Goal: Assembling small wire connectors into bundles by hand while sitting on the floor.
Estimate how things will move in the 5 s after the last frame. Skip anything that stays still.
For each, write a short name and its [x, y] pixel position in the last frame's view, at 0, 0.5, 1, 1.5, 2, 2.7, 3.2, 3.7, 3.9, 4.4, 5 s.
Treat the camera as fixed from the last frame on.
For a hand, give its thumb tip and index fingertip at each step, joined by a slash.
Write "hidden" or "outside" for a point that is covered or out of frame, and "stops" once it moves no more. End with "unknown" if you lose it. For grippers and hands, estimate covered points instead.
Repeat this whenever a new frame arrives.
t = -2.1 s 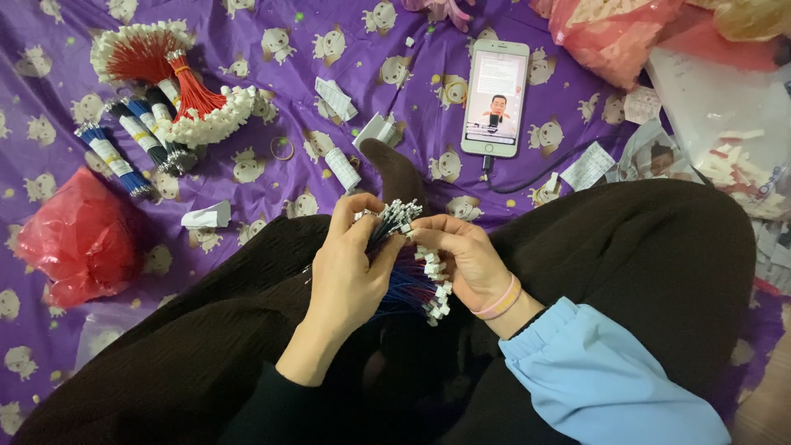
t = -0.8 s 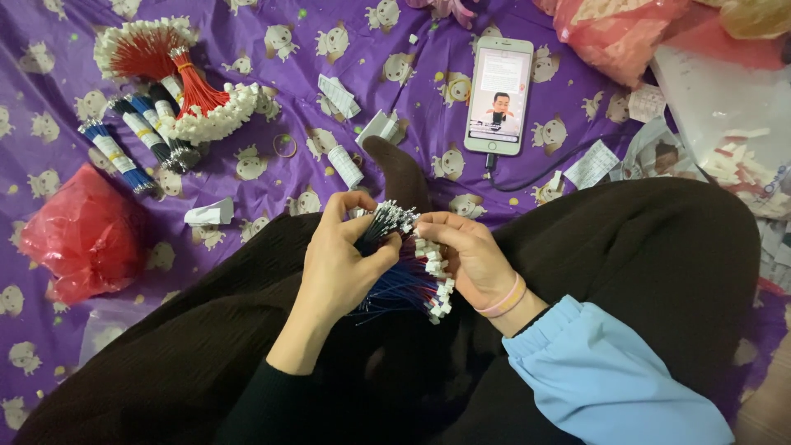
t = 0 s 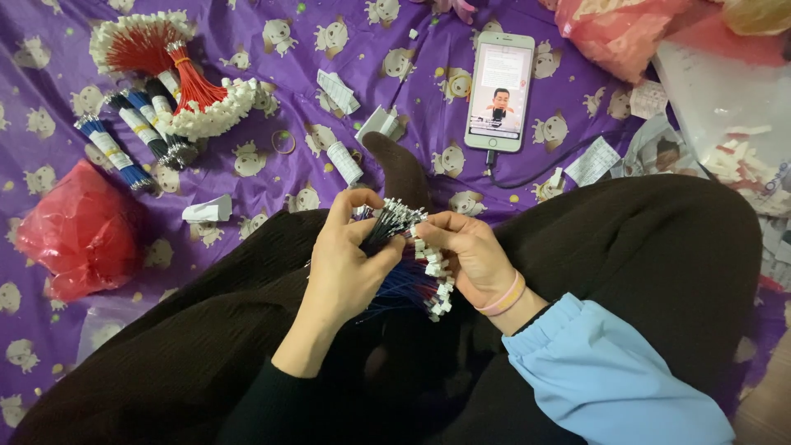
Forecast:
bundle of black wires with metal tips: [382, 226] [372, 208] [381, 219] [379, 222] [381, 220] [380, 219] [383, 215] [339, 184] [246, 154] [223, 118] [234, 107]
bundle of blue and red wires with white connectors: [412, 277] [408, 273] [410, 274] [409, 276] [410, 276] [410, 275] [411, 275] [398, 255] [403, 251] [398, 261] [401, 253]
left hand: [403, 245]/[394, 251] [389, 219]/[375, 206] [403, 238]/[392, 236] [400, 243]/[383, 245] [398, 237]/[382, 241] [395, 240]/[382, 241] [395, 233]/[387, 237] [354, 199]/[363, 201] [288, 173]/[299, 174] [226, 97]/[237, 110] [246, 89]/[262, 109]
right hand: [421, 231]/[421, 229] [416, 233]/[418, 225] [423, 240]/[421, 225] [427, 241]/[421, 225] [424, 237]/[419, 225] [415, 234]/[417, 225] [415, 229]/[414, 220] [411, 234]/[406, 224] stops

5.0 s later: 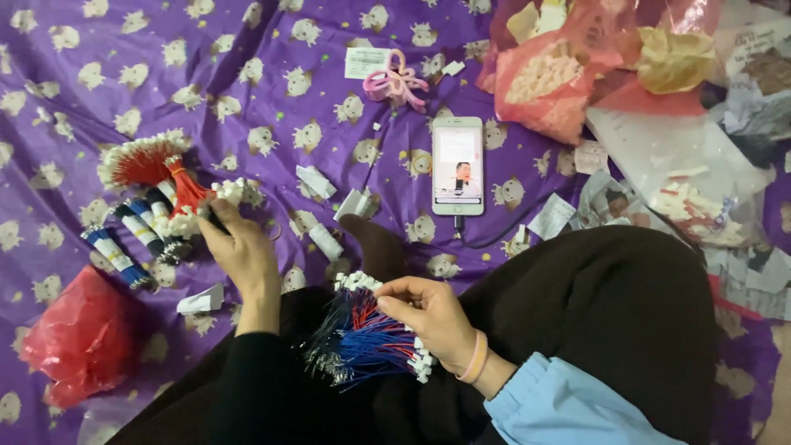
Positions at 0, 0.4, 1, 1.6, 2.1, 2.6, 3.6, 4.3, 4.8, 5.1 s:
bundle of black wires with metal tips: [214, 218] [316, 301] [327, 302] [332, 305] [337, 309] [340, 310] [348, 309] [332, 283] [262, 270] [324, 298]
bundle of blue and red wires with white connectors: [373, 333] [376, 334] [381, 336] [382, 340] [386, 339] [388, 342] [390, 343] [376, 338] [373, 333] [379, 336]
left hand: [224, 203]/[240, 215] [342, 295]/[343, 307] [351, 322]/[354, 328] [354, 328]/[354, 330] [360, 330]/[359, 330] [362, 328]/[353, 339] [371, 321]/[359, 335] [346, 291]/[342, 304] [290, 269]/[308, 274] [341, 302]/[336, 297]

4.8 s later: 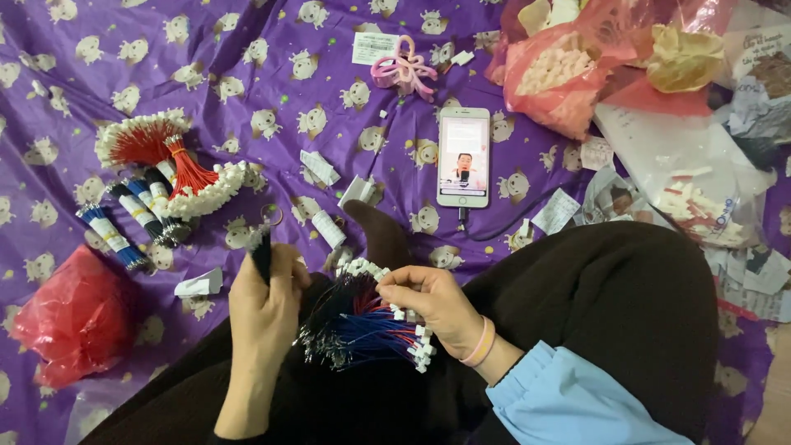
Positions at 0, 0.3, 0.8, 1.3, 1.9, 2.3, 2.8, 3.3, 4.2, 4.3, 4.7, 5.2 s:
bundle of black wires with metal tips: [261, 253] [325, 284] [338, 292] [348, 294] [345, 298] [345, 300] [354, 297] [337, 274] [343, 296] stops
bundle of blue and red wires with white connectors: [372, 320] [378, 323] [382, 326] stops
left hand: [290, 253]/[308, 259] [342, 288]/[336, 283] [361, 301]/[355, 305] [360, 301]/[352, 298] [360, 303]/[352, 299] [361, 302]/[353, 301] [368, 304]/[359, 299] [348, 280]/[336, 287] [360, 296]/[346, 317] [360, 298]/[347, 317] [360, 310]/[355, 314] [361, 312]/[357, 316]

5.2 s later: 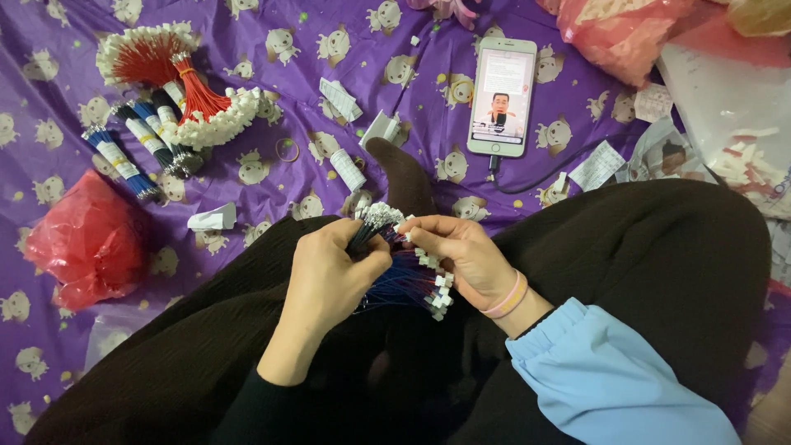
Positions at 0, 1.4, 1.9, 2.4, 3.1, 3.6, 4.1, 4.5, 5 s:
bundle of black wires with metal tips: [363, 236] [352, 227] [361, 238] [366, 237] [352, 212] [323, 202] [355, 226] [364, 231] [363, 233]
bundle of blue and red wires with white connectors: [407, 274] [400, 272] [405, 275] [406, 274] [395, 268] [389, 260] [398, 269] stops
left hand: [384, 257]/[379, 261] [368, 233]/[366, 224] [382, 258]/[378, 263] [389, 261]/[384, 269] [361, 223]/[358, 240] [330, 206]/[334, 192] [378, 252]/[374, 253] [381, 251]/[372, 261] [382, 248]/[375, 252]

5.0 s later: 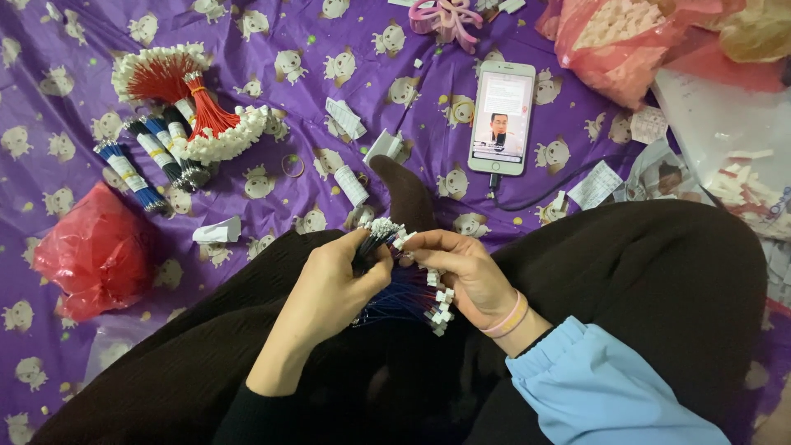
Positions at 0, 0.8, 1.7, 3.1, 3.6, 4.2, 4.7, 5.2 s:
bundle of black wires with metal tips: [368, 250] [370, 248] [289, 199] [366, 248] [362, 245] [366, 248] [357, 224] [303, 200]
bundle of blue and red wires with white connectors: [407, 289] [406, 289] [392, 284] [404, 285] [400, 283] [404, 285] [396, 279] [391, 278]
left hand: [387, 265]/[380, 268] [391, 273]/[387, 276] [317, 205]/[337, 209] [386, 264]/[381, 269] [383, 266]/[380, 268] [386, 268]/[386, 276] [367, 233]/[360, 232] [318, 190]/[326, 198]

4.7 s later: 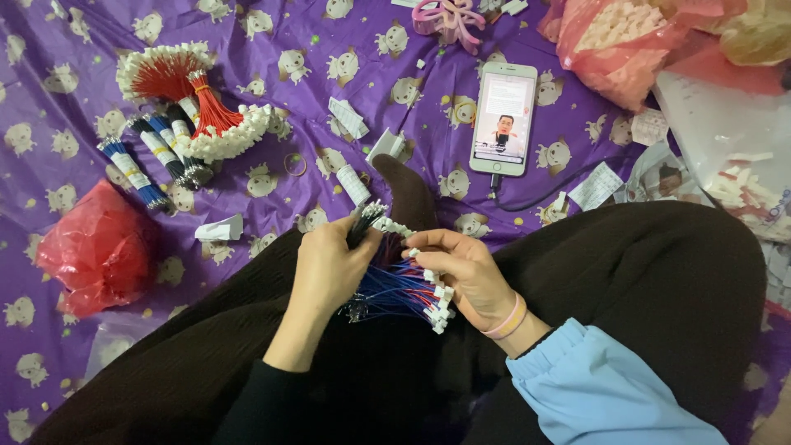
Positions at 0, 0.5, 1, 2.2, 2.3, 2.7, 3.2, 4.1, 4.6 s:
bundle of black wires with metal tips: [361, 226] [309, 201] [365, 241] [372, 243] [357, 227] [287, 196] [363, 247] [366, 243] [373, 246]
left hand: [372, 235]/[364, 234] [324, 192]/[332, 199] [385, 250]/[369, 267] [398, 245]/[378, 265] [387, 232]/[368, 252] [319, 199]/[332, 206] [386, 262]/[376, 269] [386, 255]/[372, 269] [393, 257]/[379, 269]
right hand: [416, 259]/[409, 241] [411, 244]/[409, 238] [414, 257]/[410, 243] [412, 254]/[409, 239] [419, 250]/[411, 233] [411, 253]/[411, 243] [418, 252]/[412, 244] stops

